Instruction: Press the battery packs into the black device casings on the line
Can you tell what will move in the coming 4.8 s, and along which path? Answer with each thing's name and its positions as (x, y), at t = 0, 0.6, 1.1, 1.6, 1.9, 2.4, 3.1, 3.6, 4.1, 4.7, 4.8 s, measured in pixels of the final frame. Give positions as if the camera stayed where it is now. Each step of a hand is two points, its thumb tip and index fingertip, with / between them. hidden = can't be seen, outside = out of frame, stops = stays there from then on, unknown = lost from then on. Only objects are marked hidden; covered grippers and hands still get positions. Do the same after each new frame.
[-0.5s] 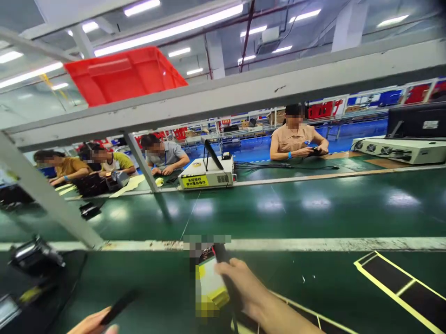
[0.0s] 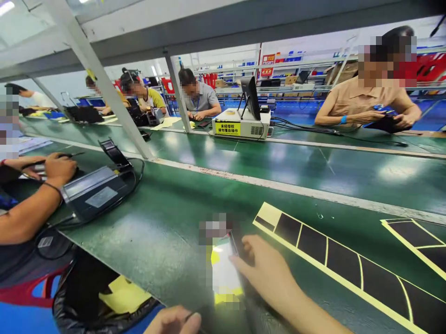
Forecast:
black device casing with battery and cable: (223, 264) (227, 258) (227, 258) (227, 258) (219, 245) (225, 311) (226, 316) (224, 324) (220, 315) stops
right hand: (235, 260)/(240, 251) (248, 304)/(255, 325) (247, 297)/(259, 315) (262, 271)/(273, 281) (203, 265)/(218, 253) unknown

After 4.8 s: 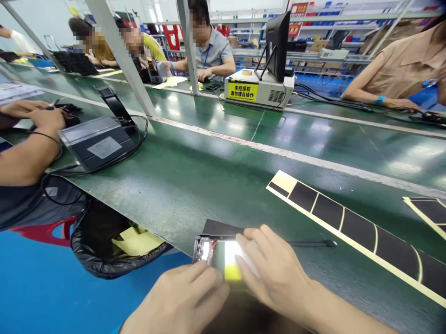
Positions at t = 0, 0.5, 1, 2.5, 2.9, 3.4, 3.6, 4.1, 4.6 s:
left hand: (217, 293)/(230, 298) (237, 296)/(238, 312) (201, 282)/(217, 286) (204, 291)/(214, 280) (216, 282)/(218, 277) (213, 277)/(208, 264) (204, 270)/(205, 269) (214, 268)/(215, 255) (226, 275)/(241, 237)
right hand: (242, 259)/(236, 242) (241, 254)/(238, 246) (239, 254)/(240, 248) (242, 250)/(244, 250) (242, 250)/(244, 249) (243, 248)/(243, 248) (244, 249)/(242, 246) (243, 252)/(241, 246) (247, 251)/(245, 236)

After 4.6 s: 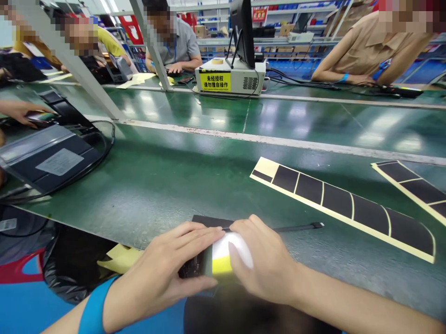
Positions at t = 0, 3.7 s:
right hand: (234, 247)/(229, 232) (218, 232)/(202, 223)

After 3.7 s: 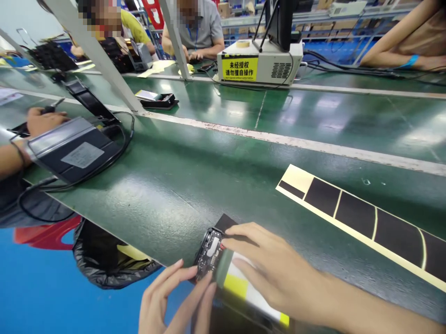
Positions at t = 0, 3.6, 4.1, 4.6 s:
black device casing with battery and cable: (238, 282) (414, 69) stops
black device casing with battery: (155, 98) (244, 85) (260, 224) (260, 224)

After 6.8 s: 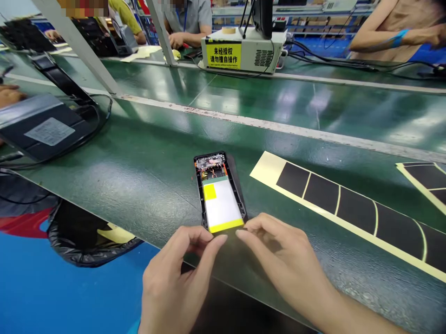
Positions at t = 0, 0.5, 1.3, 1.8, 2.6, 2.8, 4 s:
black device casing with battery: (219, 193) (219, 193) (219, 193) (210, 186) (212, 240) (211, 240) (202, 256)
black foam adhesive strip: (227, 233) (228, 231) (220, 223) hidden hidden hidden hidden
left hand: (217, 238)/(212, 244) (218, 237)/(212, 240) (207, 229)/(204, 236) (215, 146)/(208, 141) (187, 229)/(179, 215) (186, 230)/(181, 207) (178, 269)/(186, 235)
right hand: (241, 229)/(247, 247) (243, 229)/(248, 243) (236, 219)/(238, 220) (184, 203)/(201, 188) (193, 268)/(232, 233) (193, 261)/(229, 230) (189, 274)/(217, 242)

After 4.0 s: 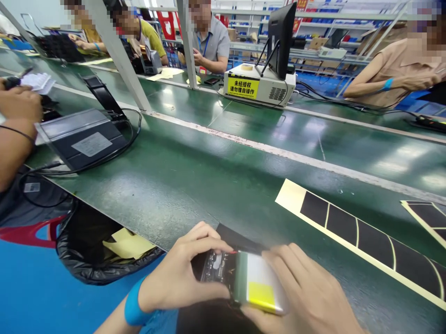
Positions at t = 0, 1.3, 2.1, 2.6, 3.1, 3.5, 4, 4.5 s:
black device casing with battery: (244, 279) (237, 274) (244, 259) (245, 254) stops
left hand: (230, 292)/(235, 257) (223, 280)/(235, 255) (226, 266)/(240, 242) (250, 301)/(253, 294) (264, 312)/(265, 307) (224, 279)/(242, 287) (225, 283)/(234, 273) (228, 286)/(233, 283)
right hand: (243, 297)/(264, 266) (246, 289)/(255, 256) (257, 265)/(261, 245) (258, 264)/(262, 247) (258, 263)/(262, 249) (260, 265)/(263, 250) (260, 264)/(263, 252) (263, 264)/(267, 255)

